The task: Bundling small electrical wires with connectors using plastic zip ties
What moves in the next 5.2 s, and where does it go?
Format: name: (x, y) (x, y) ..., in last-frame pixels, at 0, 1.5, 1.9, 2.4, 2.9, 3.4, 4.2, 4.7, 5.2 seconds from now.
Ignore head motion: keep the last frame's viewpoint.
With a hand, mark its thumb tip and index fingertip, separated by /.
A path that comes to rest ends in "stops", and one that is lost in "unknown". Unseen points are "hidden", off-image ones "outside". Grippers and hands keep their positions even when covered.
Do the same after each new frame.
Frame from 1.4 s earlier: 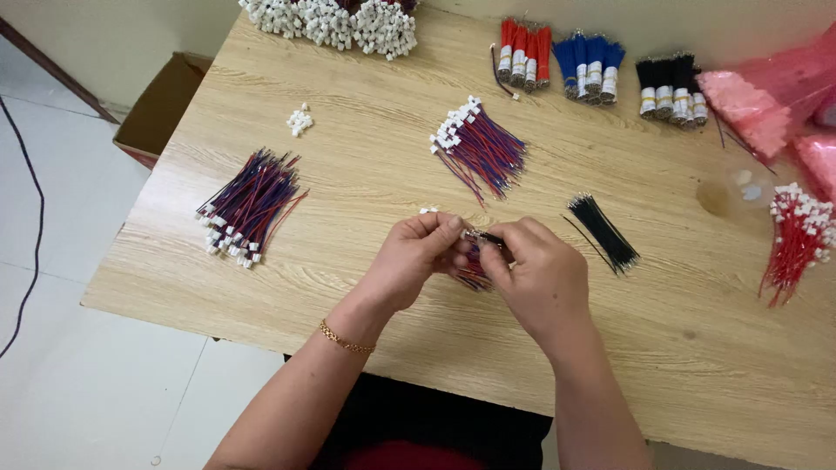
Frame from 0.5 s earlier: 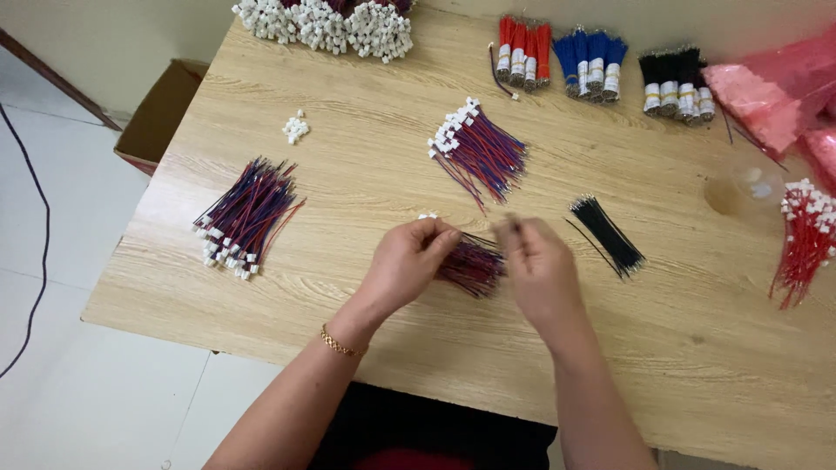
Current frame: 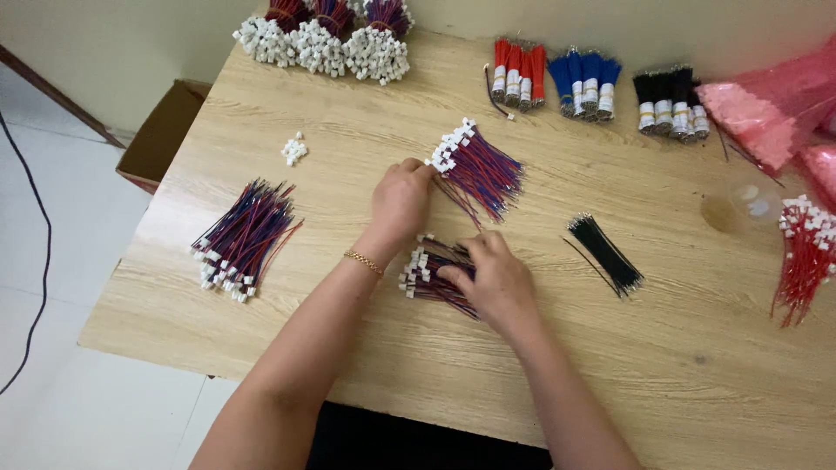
small bunch of black wires: (478, 251) (506, 269) (497, 270) (496, 272) (485, 255) (503, 228) (502, 251) (495, 259) (494, 260)
wire lead with white connector: (447, 189) (476, 264) (470, 262) (471, 265) (462, 278) (452, 280) (452, 280) hidden hidden
wire lead with white connector: hidden hidden hidden hidden hidden (455, 190) (455, 233) (466, 255) (465, 255)
left hand: (427, 183)/(433, 176) (462, 266)/(463, 253) (451, 256)/(459, 245) (453, 260)/(462, 252) (447, 268)/(449, 262) (431, 171)/(430, 163) (435, 220)/(438, 216) (446, 240)/(458, 236) (447, 242)/(458, 236)
right hand: (443, 269)/(459, 245) (483, 267)/(484, 266) (476, 269)/(482, 267) (475, 269)/(480, 269) (474, 258)/(467, 266) (503, 230)/(499, 241) (478, 256)/(481, 254) stops

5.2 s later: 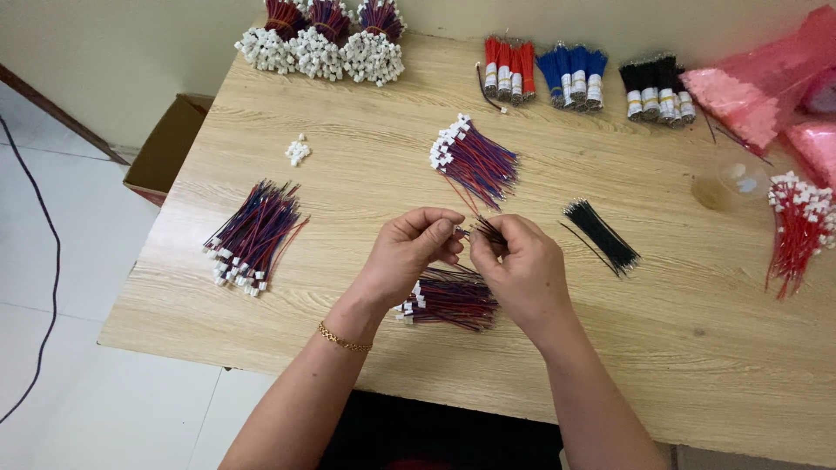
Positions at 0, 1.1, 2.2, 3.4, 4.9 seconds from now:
small bunch of black wires: (492, 235) (478, 233) (522, 216) (512, 241) (481, 268)
bunch of red, blue and black wires with white connectors: (448, 300) (448, 300) (448, 300) (329, 258) hidden
bunch of red and blue wires with white connectors: (474, 158) (474, 158) (480, 181) (464, 192) (464, 192)
wire lead with white connector: (465, 235) (462, 237) (464, 253) hidden hidden
left hand: (448, 223)/(458, 219) (449, 227)/(456, 223) (502, 183)/(480, 158) (325, 277)/(324, 256) (452, 270)/(453, 259)
right hand: (476, 233)/(481, 236) (465, 235)/(467, 236) (520, 214)/(512, 216) (508, 243)/(503, 241) (467, 269)/(465, 269)

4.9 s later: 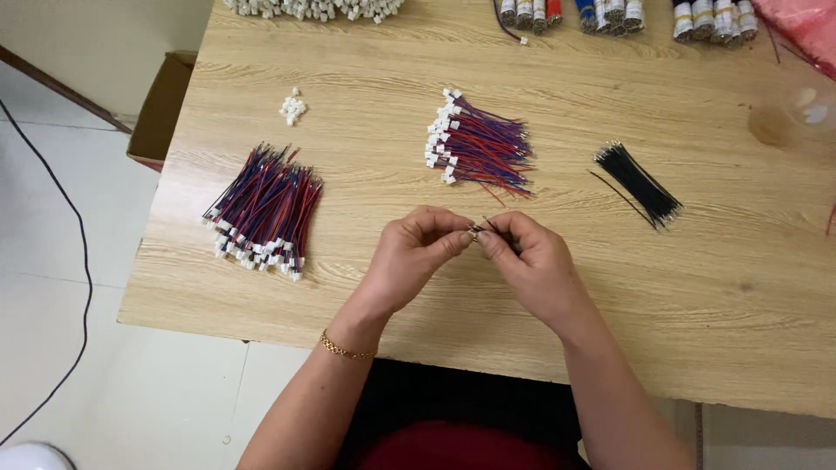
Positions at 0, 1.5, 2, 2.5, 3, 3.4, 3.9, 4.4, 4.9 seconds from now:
small bunch of black wires: (499, 234) (495, 236) (498, 233) (500, 233) (498, 235) (499, 235) (493, 233) (513, 215) (540, 194)
wire lead with white connector: (475, 234) (469, 232) (472, 233) (470, 235) (468, 235) (469, 236) (469, 236) (474, 245) (476, 251)
left hand: (467, 236)/(467, 224) (456, 232)/(460, 214) (458, 231)/(460, 215) (457, 233)/(459, 216) (452, 233)/(456, 216) (453, 234)/(457, 218) (456, 234)/(459, 217) (444, 236)/(447, 220) (461, 170)/(458, 153)
right hand: (484, 235)/(481, 235) (478, 236)/(483, 233) (480, 241)/(485, 237) (482, 239)/(490, 236) (479, 239)/(486, 242) (479, 238)/(486, 241) (477, 238)/(485, 238) (504, 211)/(490, 221) (542, 198)/(536, 205)

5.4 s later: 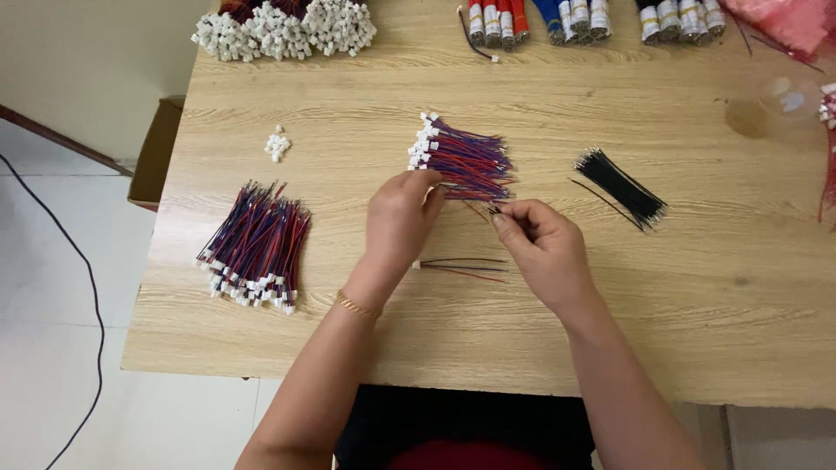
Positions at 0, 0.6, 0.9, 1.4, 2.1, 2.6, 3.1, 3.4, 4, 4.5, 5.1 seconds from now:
small bunch of black wires: (507, 218) (493, 246) (494, 239) (491, 240) (488, 244) (518, 213) (521, 213) (510, 217) (511, 228) (490, 250) (484, 253)
wire lead with white connector: (465, 193) (462, 249) (460, 249) (455, 243) (460, 250) (456, 260) (459, 259) (459, 259) (459, 259) hidden hidden
wire lead with white connector: hidden hidden hidden hidden hidden hidden (461, 199) (461, 196) (459, 201) (460, 239) (453, 244)
left hand: (439, 192)/(439, 182) (455, 240)/(456, 232) (450, 241)/(451, 236) (436, 238)/(445, 226) (449, 243)/(456, 231) (422, 248)/(424, 239) (444, 208)/(442, 193) (444, 194)/(440, 187) (432, 195)/(439, 184) (438, 223)/(445, 224) (431, 227)/(446, 230)
right hand: (499, 221)/(499, 217) (471, 247)/(470, 239) (469, 242)/(470, 238) (462, 245)/(468, 244) (461, 251)/(469, 252) (516, 205)/(499, 206) (515, 212)/(511, 215) (498, 215)/(497, 216) (493, 233)/(492, 228) (467, 245)/(471, 240) (458, 245)/(465, 248)

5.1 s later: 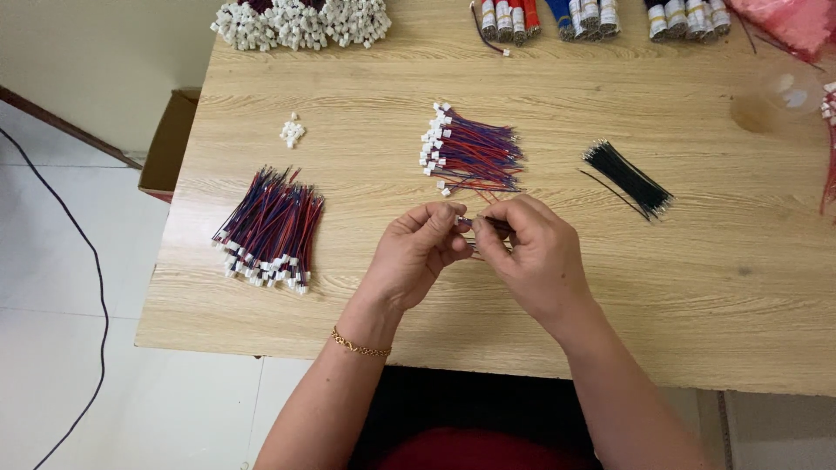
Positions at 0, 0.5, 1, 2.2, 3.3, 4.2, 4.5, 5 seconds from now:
small bunch of black wires: (500, 228) (500, 229) (508, 205) (517, 213) (498, 223) (481, 232) (501, 201) hidden
wire lead with white connector: (468, 223) (470, 225) (468, 240) (473, 245) hidden hidden hidden hidden
wire lead with white connector: hidden hidden hidden (480, 213) (471, 222) (465, 228) (469, 238) (469, 238)
left hand: (447, 207)/(461, 211) (452, 209)/(464, 212) (439, 219)/(437, 222) (460, 206)/(468, 195) (456, 218)/(461, 209) (457, 226)/(461, 217) (438, 219)/(437, 212) (444, 189)/(444, 184)
right hand: (476, 221)/(482, 223) (479, 221)/(486, 224) (506, 200)/(493, 201) (500, 213)/(499, 211) (483, 222)/(486, 219) (468, 232)/(471, 231) (492, 201)/(488, 200) (499, 208)/(498, 204)

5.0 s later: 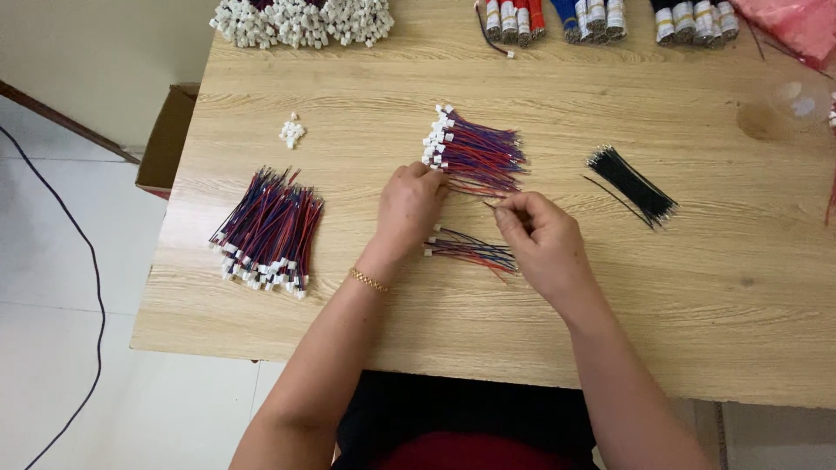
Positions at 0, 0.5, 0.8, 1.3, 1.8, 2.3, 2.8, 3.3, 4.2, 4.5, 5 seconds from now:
wire lead with white connector: (468, 189) (460, 214) (466, 223) (463, 225) (466, 227) (483, 229) (480, 232) hidden hidden hidden hidden
small bunch of black wires: hidden hidden hidden hidden hidden hidden (613, 170) (661, 141) (677, 138) (595, 199) (559, 220)
left hand: (444, 191)/(444, 185) (436, 205)/(441, 200) (445, 210)/(456, 209) (445, 210)/(458, 212) (450, 213)/(459, 212) (452, 219)/(454, 217) (443, 223)/(445, 209) (582, 258)/(599, 210) (627, 160)/(601, 115) (595, 175)/(594, 137) (440, 155)/(436, 136)
right hand: (500, 212)/(499, 208) (481, 221)/(482, 217) (476, 222)/(479, 223) (471, 226)/(476, 227) (472, 228)/(476, 229) (522, 216)/(525, 192) (614, 173)/(624, 176) (671, 151)/(669, 146) (682, 144)/(662, 136) (588, 213)/(578, 210) (538, 226)/(539, 220)

